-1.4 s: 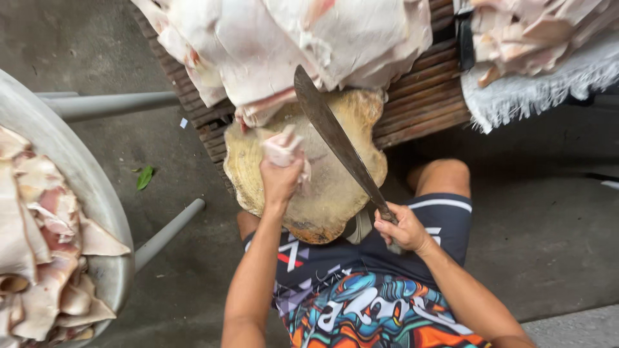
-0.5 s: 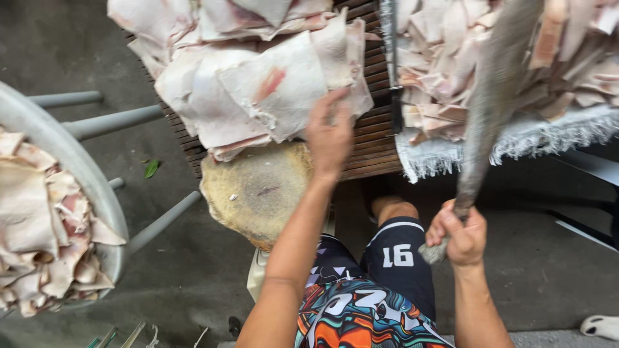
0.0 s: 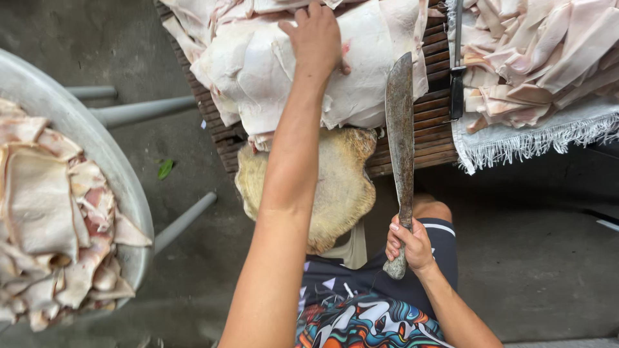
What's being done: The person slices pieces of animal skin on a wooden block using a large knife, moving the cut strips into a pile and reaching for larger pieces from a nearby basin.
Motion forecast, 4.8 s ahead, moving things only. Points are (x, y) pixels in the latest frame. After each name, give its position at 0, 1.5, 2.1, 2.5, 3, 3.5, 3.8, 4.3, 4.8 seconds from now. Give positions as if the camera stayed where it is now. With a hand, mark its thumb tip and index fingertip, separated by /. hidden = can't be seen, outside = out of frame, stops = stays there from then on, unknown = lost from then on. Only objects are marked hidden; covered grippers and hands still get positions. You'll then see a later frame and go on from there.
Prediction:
large machete knife: (401, 159) (331, 160) (414, 212) (344, 156) (318, 171) (357, 191) (332, 161) (348, 153) (323, 172)
square skin piece with red streak: (350, 60) (308, 165) (308, 167) (294, 165) (304, 163) (307, 163) (295, 164) (282, 155) (303, 164)
left hand: (347, 71)/(324, 22) (290, 160)/(285, 144) (288, 166)/(281, 149) (281, 165)/(275, 148) (283, 156)/(282, 144) (284, 158)/(282, 144) (277, 156)/(273, 146) (261, 169)/(255, 154) (277, 174)/(276, 163)
right hand: (394, 225)/(396, 227) (357, 222)/(358, 205) (378, 264)/(394, 277) (369, 206)/(369, 180) (342, 219)/(339, 198) (361, 251)/(369, 261) (359, 213)/(359, 190) (369, 207)/(370, 179) (345, 223)/(343, 202)

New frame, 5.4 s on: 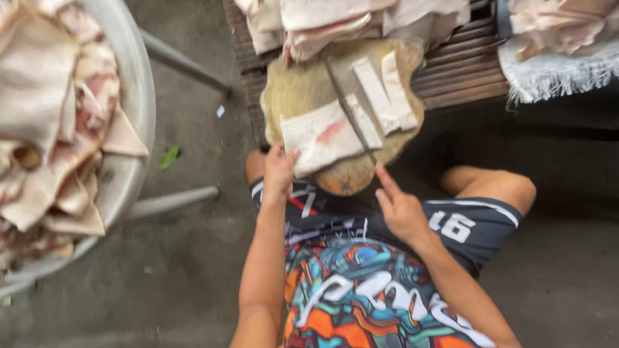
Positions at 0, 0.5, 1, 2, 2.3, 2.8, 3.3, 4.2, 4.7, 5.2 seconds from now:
large machete knife: (355, 124) (348, 123) (416, 107) (351, 111) (432, 113) (353, 107) (331, 131) (459, 76) (410, 81) (409, 88)
square skin piece with red streak: (322, 135) (331, 132) (331, 136) (334, 127) (336, 129) (333, 129) (334, 132) hidden hidden hidden
bunch of pale skin strips: hidden hidden hidden hidden hidden hidden (381, 94) (383, 85) (362, 99) (329, 100)
left hand: (298, 148)/(293, 138) (308, 140)/(309, 130) (307, 150)/(309, 147) (319, 135)/(318, 132) (318, 138)/(318, 136) (317, 135)/(318, 137) (311, 145)/(313, 146) (413, 90)/(369, 42) (365, 120)/(354, 67) (338, 119)/(335, 105)
right hand: (381, 183)/(385, 152) (371, 187)/(372, 157) (407, 218)/(430, 205) (379, 183)/(378, 151) (408, 210)/(432, 199) (383, 182)/(382, 149) (365, 193)/(358, 167) (434, 162)/(456, 135) (410, 167)/(425, 138) (419, 169)/(432, 137)

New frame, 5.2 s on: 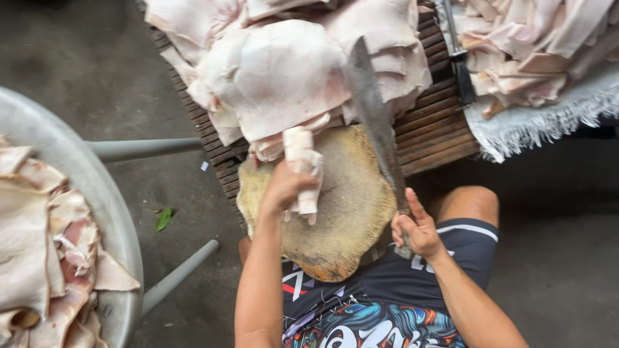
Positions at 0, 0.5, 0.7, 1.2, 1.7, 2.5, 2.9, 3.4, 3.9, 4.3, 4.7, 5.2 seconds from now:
large machete knife: (380, 140) (464, 131) outside (376, 179) (369, 164) (375, 176) (377, 172) (377, 176) (358, 178) (335, 188) (378, 210) (347, 172)
bunch of pale skin strips: (303, 172) (418, 133) hidden hidden hidden hidden hidden hidden hidden hidden hidden hidden
large pale skin sheet: (280, 77) (280, 77) (280, 77) (265, 93) (276, 70) (300, 185) (330, 196) (334, 192) (301, 200) (293, 199) (298, 197) (292, 199)
left hand: (315, 183)/(311, 165) (421, 120)/(414, 104) outside (271, 108)/(214, 120) (260, 80)/(246, 82) (247, 189)/(250, 166) (312, 203)/(314, 194) (303, 217)/(320, 201) (266, 198)/(264, 188) (260, 200)/(252, 190) (264, 204)/(258, 193) (262, 203)/(254, 190)
right hand: (401, 221)/(409, 189) (485, 245)/(507, 206) (603, 204)/outside (416, 245)/(410, 210) (398, 223)/(397, 191) (395, 225)/(397, 192) (392, 223)/(398, 190) (396, 224)/(396, 194) (395, 246)/(395, 215) (365, 242)/(361, 214) (391, 288)/(409, 295) (373, 226)/(372, 197)

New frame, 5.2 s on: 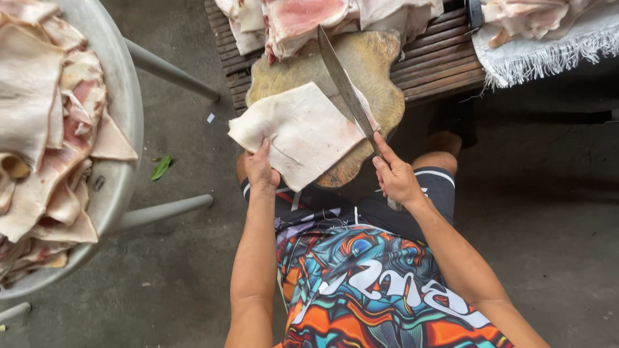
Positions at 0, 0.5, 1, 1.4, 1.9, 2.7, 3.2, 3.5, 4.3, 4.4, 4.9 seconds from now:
large machete knife: (355, 106) (349, 120) (330, 112) (446, 94) (342, 123) (358, 106) (359, 105) (358, 103) (355, 91) (420, 105) (360, 93)
large pale skin sheet: (298, 133) (297, 133) (299, 130) (302, 128) (270, 126) (280, 119) (320, 131) (322, 129) (316, 134) (316, 136) (308, 136)
left hand: (267, 137)/(261, 126) (266, 137)/(260, 126) (276, 127)/(270, 116) (275, 131)/(269, 120) (246, 131)/(238, 120) (263, 127)/(257, 118) (298, 175)/(302, 184) (303, 130)/(275, 129) (286, 143)/(282, 131) (287, 145)/(282, 134) (285, 140)/(278, 126)
right hand: (375, 162)/(376, 136) (374, 180)/(373, 153) (359, 172)/(356, 144) (414, 199)/(437, 180) (378, 191)/(373, 165) (387, 150)/(382, 125) (386, 150)/(382, 125) (384, 152)/(385, 123) (393, 186)/(396, 152) (420, 207)/(443, 181) (386, 160)/(387, 132)

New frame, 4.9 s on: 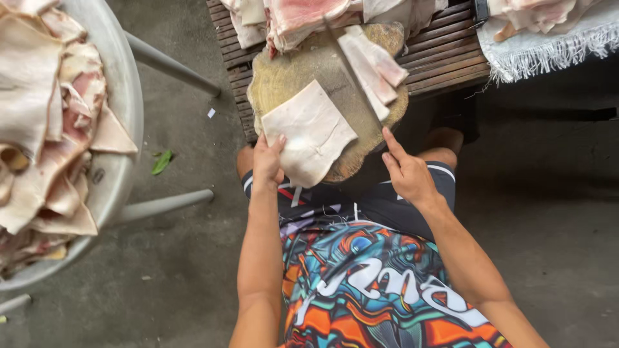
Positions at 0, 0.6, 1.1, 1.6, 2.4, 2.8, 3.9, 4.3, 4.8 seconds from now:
large machete knife: (362, 89) (342, 84) (342, 109) (326, 112) (335, 118) (356, 108) (333, 122) (326, 102) (417, 108)
large pale skin sheet: (309, 132) (319, 125) (311, 133) (313, 131) (311, 134) (302, 127) (302, 134) (305, 129) (309, 131)
left hand: (285, 136)/(279, 122) (295, 130)/(289, 115) (295, 128)/(289, 115) (296, 121)/(295, 110) (294, 127)/(290, 114) (293, 145)/(277, 133) (281, 150)/(278, 147) (293, 142)/(287, 131) (292, 147)/(285, 135)
right hand: (387, 157)/(388, 129) (387, 173)/(388, 140) (371, 168)/(371, 141) (353, 172)/(350, 143) (364, 175)/(361, 148) (379, 158)/(377, 131) (362, 184)/(358, 157) (363, 177)/(360, 150) (403, 209)/(422, 188)

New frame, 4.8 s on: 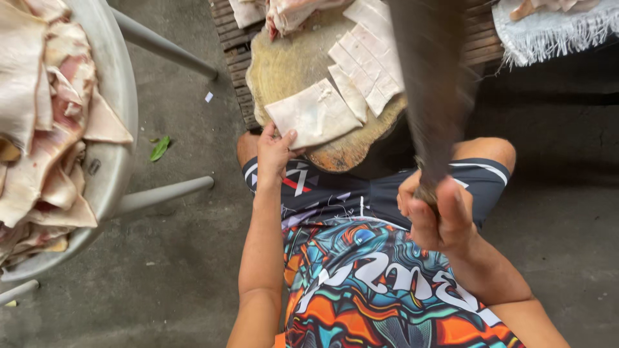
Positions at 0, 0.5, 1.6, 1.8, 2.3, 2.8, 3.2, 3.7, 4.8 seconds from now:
large machete knife: (432, 92) (336, 78) (318, 111) (325, 87) (313, 119) (426, 54) (473, 47) (449, 52) (425, 66)
bunch of long pinkish skin strips: hidden hidden (373, 58) (373, 58) (373, 58) (384, 49) (392, 56) (368, 79) (359, 32)
left hand: (294, 132)/(287, 119) (294, 125)/(293, 115) (302, 126)/(300, 127) (305, 127)/(303, 128) (293, 135)/(295, 136) (364, 68)/(356, 39) (381, 85)/(413, 8) (327, 132)/(384, 61) (357, 70)/(356, 59)
right hand: (413, 199)/(436, 179) (379, 164)/(378, 131) (356, 176)/(350, 149) (370, 160)/(362, 129) (359, 176)/(348, 153) (412, 146)/(432, 105) (437, 135)/(452, 102) (424, 138)/(434, 106) (415, 147)/(421, 115)

